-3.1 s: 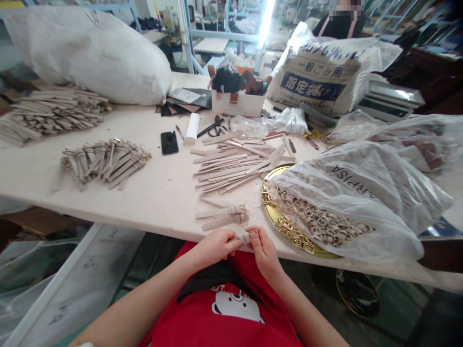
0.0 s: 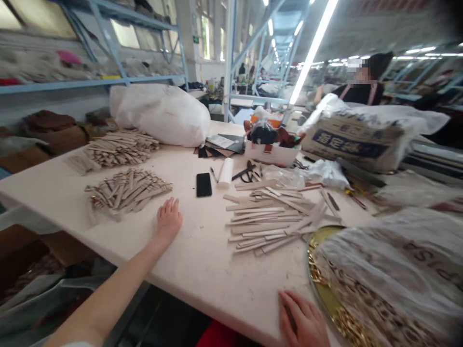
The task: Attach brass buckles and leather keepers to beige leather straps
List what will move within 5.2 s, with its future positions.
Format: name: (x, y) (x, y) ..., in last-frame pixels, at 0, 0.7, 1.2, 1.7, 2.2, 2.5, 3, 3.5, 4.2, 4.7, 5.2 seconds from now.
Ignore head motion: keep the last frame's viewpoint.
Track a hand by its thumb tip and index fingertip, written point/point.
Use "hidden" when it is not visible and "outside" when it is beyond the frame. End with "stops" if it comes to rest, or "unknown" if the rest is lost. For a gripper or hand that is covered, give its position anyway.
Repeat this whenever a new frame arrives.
beige leather strap: hidden hidden hidden (266, 265) (261, 277) (258, 289) outside (290, 341) outside (299, 329) (301, 291)
small beige leather keeper loop: hidden hidden hidden hidden (406, 318) (378, 332) (336, 327) (326, 325) (315, 346) hidden hidden
translucent plastic bag of keepers: (402, 280) (402, 280) (402, 280) (402, 280) (402, 280) (402, 280) (402, 280) (402, 280) (402, 280) (402, 280) (452, 297)
left hand: (180, 212)/(180, 200) (270, 234)/(267, 233) (257, 235)/(256, 235) (267, 267)/(266, 268) (274, 288)/(274, 284) (274, 290)/(272, 289) (309, 331)/(301, 328) (310, 335)/outside outside (316, 329)/(310, 330) (319, 302)/(308, 295)
right hand: (280, 315)/(278, 297) (294, 313)/(287, 295) (401, 322)/(389, 310) (394, 319)/(381, 310) (416, 330)/(400, 315) (383, 333)/(374, 320) (346, 330)/(343, 326) (336, 333)/(324, 315) (326, 345)/(316, 332) (315, 341)/(311, 317) (380, 326)/(380, 309)

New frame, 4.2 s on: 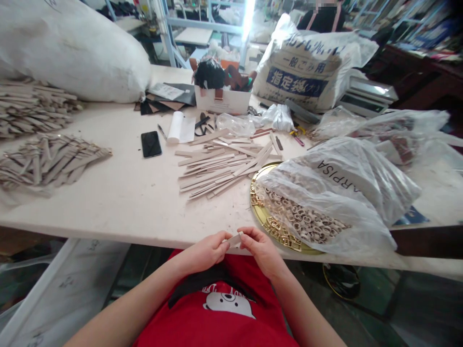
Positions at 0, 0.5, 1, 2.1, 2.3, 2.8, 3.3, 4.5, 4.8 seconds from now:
beige leather strap: (221, 248) (227, 234) (232, 212) (254, 202) (253, 203) (246, 210) (228, 250) (226, 247) (229, 251)
translucent plastic bag of keepers: (334, 193) (334, 193) (335, 192) (352, 197) (355, 197) (359, 198) (340, 198) stops
left hand: (230, 243)/(234, 246) (235, 230)/(237, 233) (243, 214)/(239, 213) (287, 207)/(285, 206) (280, 206)/(279, 206) (274, 208)/(274, 209) (245, 232)/(249, 234) (234, 243)/(233, 252) (237, 251)/(238, 250)
right hand: (242, 237)/(240, 232) (236, 237)/(237, 226) (285, 218)/(287, 209) unknown

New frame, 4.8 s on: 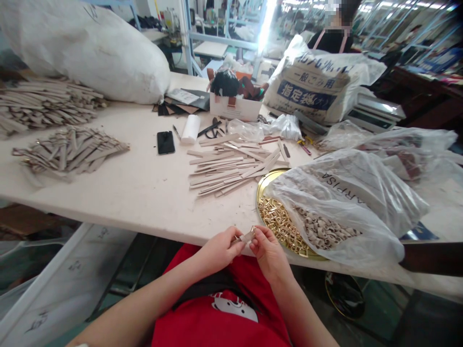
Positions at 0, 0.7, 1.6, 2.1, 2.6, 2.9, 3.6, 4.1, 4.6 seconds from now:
beige leather strap: (236, 245) (238, 240) (240, 239) (240, 238) (240, 241) (240, 243) (245, 241) stops
brass buckle: (252, 230) (243, 234) (246, 235) (247, 236) (247, 238) (250, 238) (253, 242) (253, 240) (251, 238)
left hand: (244, 245)/(245, 245) (245, 238)/(245, 242) (246, 238)/(243, 243) (250, 237)/(243, 242) (249, 240)/(244, 245) (251, 243)/(245, 247) (255, 244)/(248, 245) (254, 242)/(248, 245) (253, 240)/(249, 246)
right hand: (255, 232)/(257, 230) (249, 232)/(250, 234) (251, 231)/(249, 234) (253, 230)/(249, 233) (254, 239)/(253, 240) (257, 232)/(254, 239) (261, 237)/(258, 245) stops

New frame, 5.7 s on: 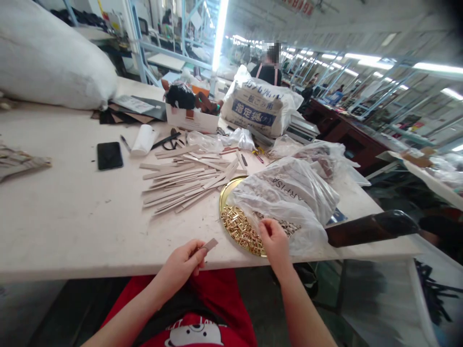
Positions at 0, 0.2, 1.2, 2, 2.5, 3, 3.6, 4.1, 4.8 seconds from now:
beige leather strap: (200, 253) (204, 254) (191, 260) (193, 259) (180, 267) (192, 270) (194, 273) (193, 275) (191, 284)
brass buckle: hidden hidden hidden (202, 250) (204, 255) (210, 256) (217, 255) stops
left hand: (209, 250)/(208, 257) (211, 252)/(211, 258) (209, 251)/(208, 260) (202, 254)/(206, 247) (200, 258)/(198, 254) (202, 270)/(200, 268) (204, 269)/(202, 269) (207, 268)/(206, 267) (208, 262)/(206, 265)
right hand: (257, 227)/(255, 227) (267, 222)/(268, 223) (218, 245)/(214, 239) (210, 249)/(209, 252) (206, 256)/(202, 258) (209, 253)/(213, 257) (206, 259)/(210, 255) (209, 253)/(211, 253) (209, 253)/(210, 255)

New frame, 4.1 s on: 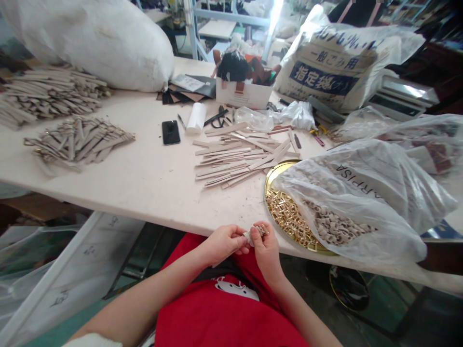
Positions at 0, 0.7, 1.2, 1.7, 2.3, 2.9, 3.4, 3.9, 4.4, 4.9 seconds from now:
beige leather strap: (237, 243) (235, 250) (237, 246) (236, 253) (234, 241) (235, 239) (223, 211) (223, 211) (218, 211) (218, 211)
brass buckle: (262, 231) (262, 230) (259, 236) (265, 235) hidden hidden (242, 211) stops
left hand: (252, 240)/(250, 240) (254, 236)/(249, 238) (251, 243)/(250, 239) (252, 242)/(248, 247) (242, 244)/(237, 250) (245, 241)/(241, 252) (233, 189)/(229, 189) (230, 180)/(231, 181) (242, 214)/(239, 209) (242, 215)/(240, 210)
right hand: (254, 229)/(255, 229) (254, 228)/(254, 231) (252, 236)/(251, 239) (257, 234)/(255, 241) (254, 232)/(249, 233) (251, 234)/(244, 235) (258, 219)/(253, 214) (258, 220)/(253, 215) (248, 223)/(242, 211) (251, 219)/(249, 211)

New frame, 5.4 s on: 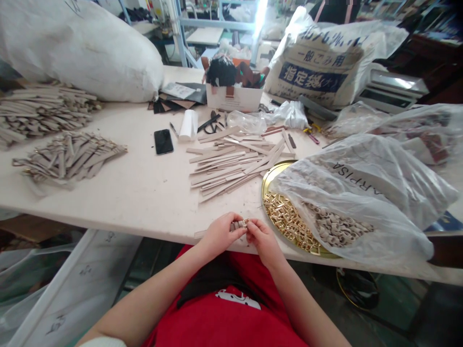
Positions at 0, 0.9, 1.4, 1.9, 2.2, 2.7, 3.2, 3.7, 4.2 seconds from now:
beige leather strap: (221, 229) (227, 232) (215, 220) stops
beige leather strap: hidden hidden hidden hidden (244, 243) (237, 261) (239, 253) (236, 250) (243, 247)
small beige leather keeper loop: hidden hidden hidden hidden hidden hidden (327, 218) (267, 219) (271, 227)
left hand: (245, 231)/(242, 223) (248, 232)/(245, 227) (238, 222)/(238, 213) (218, 191)/(218, 192) (239, 246)/(242, 249) (253, 247)/(260, 239) (254, 238)/(260, 237) (253, 240)/(253, 249) (254, 245)/(255, 255)
right hand: (249, 223)/(247, 227) (253, 221)/(252, 230) (253, 220)/(252, 217) (252, 224)/(248, 221) (265, 223)/(262, 225) (333, 219)/(337, 218) (324, 221)/(330, 217) (273, 219)/(275, 221) (275, 227)/(274, 224)

